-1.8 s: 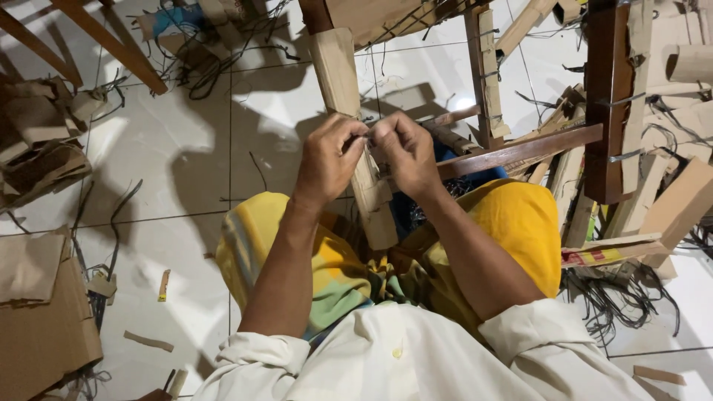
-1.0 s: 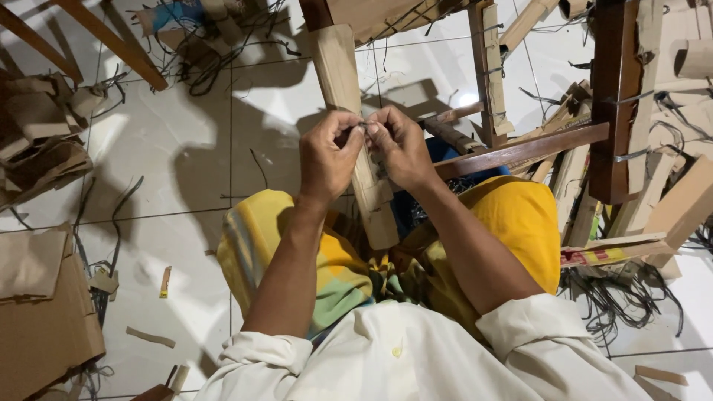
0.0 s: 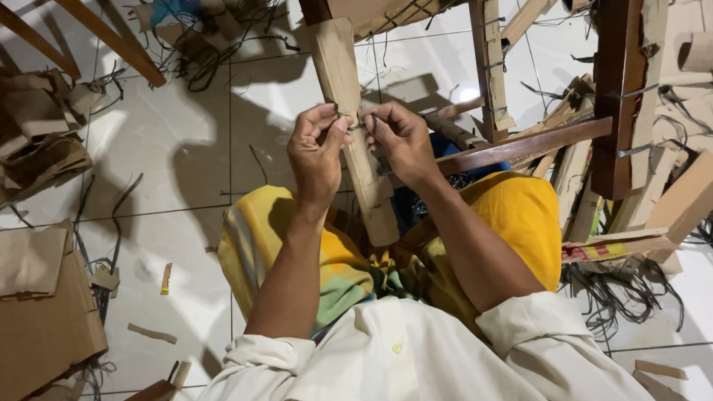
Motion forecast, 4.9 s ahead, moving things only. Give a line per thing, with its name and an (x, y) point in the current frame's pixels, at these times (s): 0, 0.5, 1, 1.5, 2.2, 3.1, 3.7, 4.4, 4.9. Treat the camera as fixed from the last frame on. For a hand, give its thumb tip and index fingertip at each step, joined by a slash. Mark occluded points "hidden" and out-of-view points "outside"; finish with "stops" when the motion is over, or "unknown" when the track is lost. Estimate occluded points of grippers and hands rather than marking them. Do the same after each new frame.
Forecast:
dark plastic tie strip: (356, 126) (358, 127) (361, 131) (366, 126) (371, 126) (361, 131) (346, 142) (360, 134) (373, 134)
left hand: (344, 116)/(334, 106) (341, 120)/(340, 118) (355, 141)/(349, 131) (362, 134)/(359, 129) (362, 137)/(360, 116) (351, 140)/(354, 122) (341, 144)/(337, 144) (346, 135)/(345, 151) (354, 127)/(359, 121)
right hand: (370, 119)/(364, 118) (378, 116)/(373, 118) (375, 118)/(369, 123) (380, 111)/(374, 117) (404, 100)/(394, 109) (373, 116)/(370, 128) (350, 138)/(355, 152) (389, 102)/(379, 116) (394, 117)/(389, 139)

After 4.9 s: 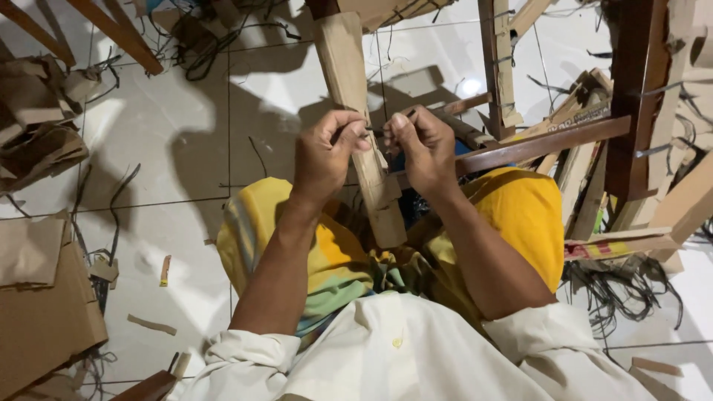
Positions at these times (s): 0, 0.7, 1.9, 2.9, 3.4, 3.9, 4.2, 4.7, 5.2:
dark plastic tie strip: (375, 131) (377, 130) (370, 141) (378, 128) (372, 124) (366, 113) (364, 114) (364, 122) (364, 126)
left hand: (355, 123)/(361, 117) (359, 125)/(354, 107) (372, 125)/(371, 116) (365, 126)/(366, 115) (372, 134)/(376, 128) (365, 122)/(362, 121) (359, 119)/(348, 101) (357, 135)/(355, 107) (356, 132)/(363, 128)
right hand: (397, 114)/(391, 136) (405, 116)/(394, 133) (379, 140)/(369, 149) (398, 113)/(389, 127) (381, 121)/(380, 128) (370, 127)/(371, 123) (377, 128)/(366, 119) (375, 130)/(374, 133) (374, 122)/(371, 135)

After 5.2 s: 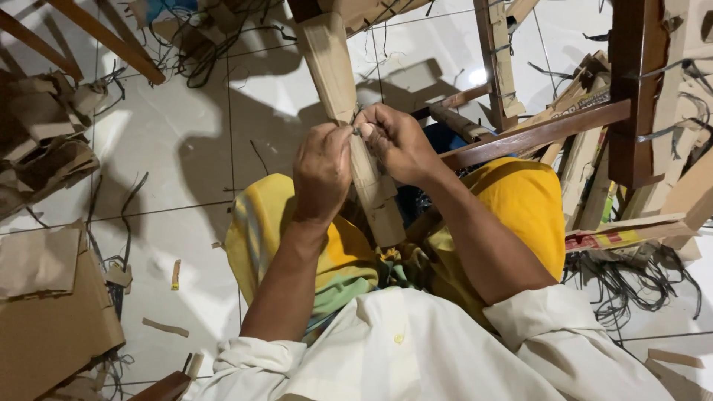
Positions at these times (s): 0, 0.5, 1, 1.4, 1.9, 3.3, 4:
left hand: (347, 134)/(353, 129) (354, 138)/(353, 133) (348, 139)/(348, 138) (342, 146)/(341, 144) (333, 130)/(326, 125) (345, 55)/(339, 67) (345, 53)/(330, 61)
right hand: (364, 123)/(362, 135) (361, 121)/(358, 132) (364, 120)/(361, 128) (369, 116)/(369, 124) (369, 119)/(367, 117) (371, 232)/(402, 197) (364, 229)/(383, 203)

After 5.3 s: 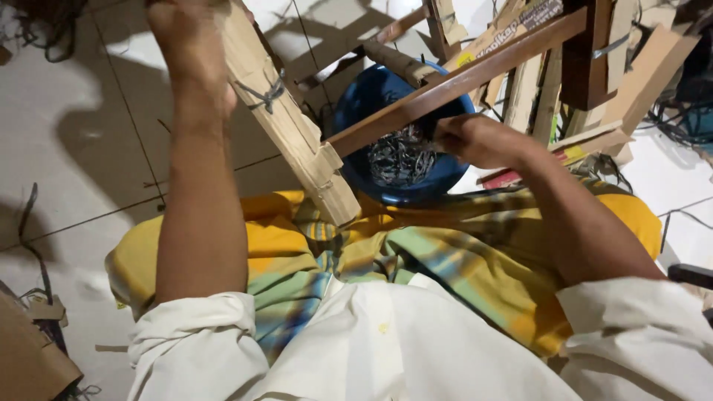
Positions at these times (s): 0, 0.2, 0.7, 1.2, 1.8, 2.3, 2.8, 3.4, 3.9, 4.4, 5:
dark plastic tie strip: (429, 143) (434, 129) outside (266, 27) (234, 15) (215, 16) (213, 15) (215, 26) (209, 16) (212, 21) (203, 26)
left hand: outside/(201, 41) outside/(219, 5) (200, 45)/(230, 40) (226, 26)/(248, 26) outside (229, 34)/(226, 14) outside/(200, 20) (184, 16)/outside (212, 36)/(211, 29) (174, 38)/(177, 59) (167, 34)/(179, 54)
right hand: (445, 144)/(441, 149) (472, 126)/(480, 145) outside/(391, 7) (274, 31)/(267, 42) (260, 19)/(269, 32) (202, 7)/(230, 19) (226, 23)/outside (225, 24)/(234, 35) (214, 15)/(224, 31) outside/(261, 14) outside/(228, 26)

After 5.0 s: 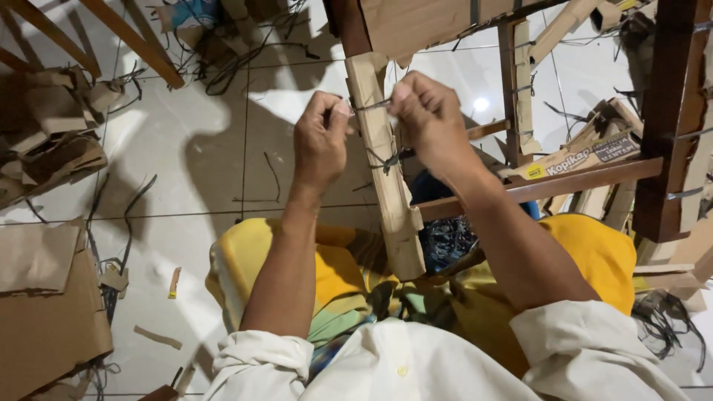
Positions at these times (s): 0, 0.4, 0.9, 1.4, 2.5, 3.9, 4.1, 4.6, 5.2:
dark plastic tie strip: (373, 106) (383, 104) (389, 105) (386, 99) (374, 100) (369, 92) stops
left hand: (344, 104)/(344, 118) (348, 96)/(354, 110) (371, 91)/(371, 100) (382, 107)/(374, 114) (372, 116)/(352, 77) (358, 111)/(360, 91) (367, 116)/(361, 95) (365, 113)/(354, 90) (366, 114)/(354, 89)
right hand: (395, 90)/(394, 111) (406, 85)/(408, 110) (404, 90)/(408, 114) (411, 76)/(384, 72) (380, 97)/(382, 97) (378, 97)/(383, 113) (379, 96)/(380, 111) stops

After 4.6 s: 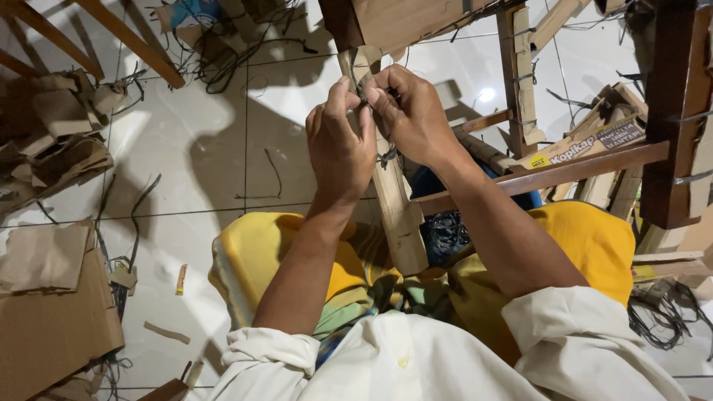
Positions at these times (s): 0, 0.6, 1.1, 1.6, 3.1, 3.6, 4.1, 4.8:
dark plastic tie strip: (360, 89) (359, 87) (362, 88) (370, 103) (399, 125) stops
dark plastic tie strip: hidden hidden hidden hidden hidden (513, 211) (557, 234) (513, 251)
left hand: (359, 107)/(345, 84) (359, 108)/(345, 83) (357, 108)/(346, 87) (347, 119)/(322, 90) (399, 245)/(405, 217) (409, 233)/(417, 220) (422, 228)/(404, 195) (522, 251)/(517, 223)
right hand: (366, 89)/(371, 103) (365, 91)/(369, 102) (362, 93)/(369, 103) (402, 87)/(404, 104) (461, 215)/(465, 218) (532, 184)/(520, 187) (590, 187)/(585, 193) (525, 235)/(514, 250)

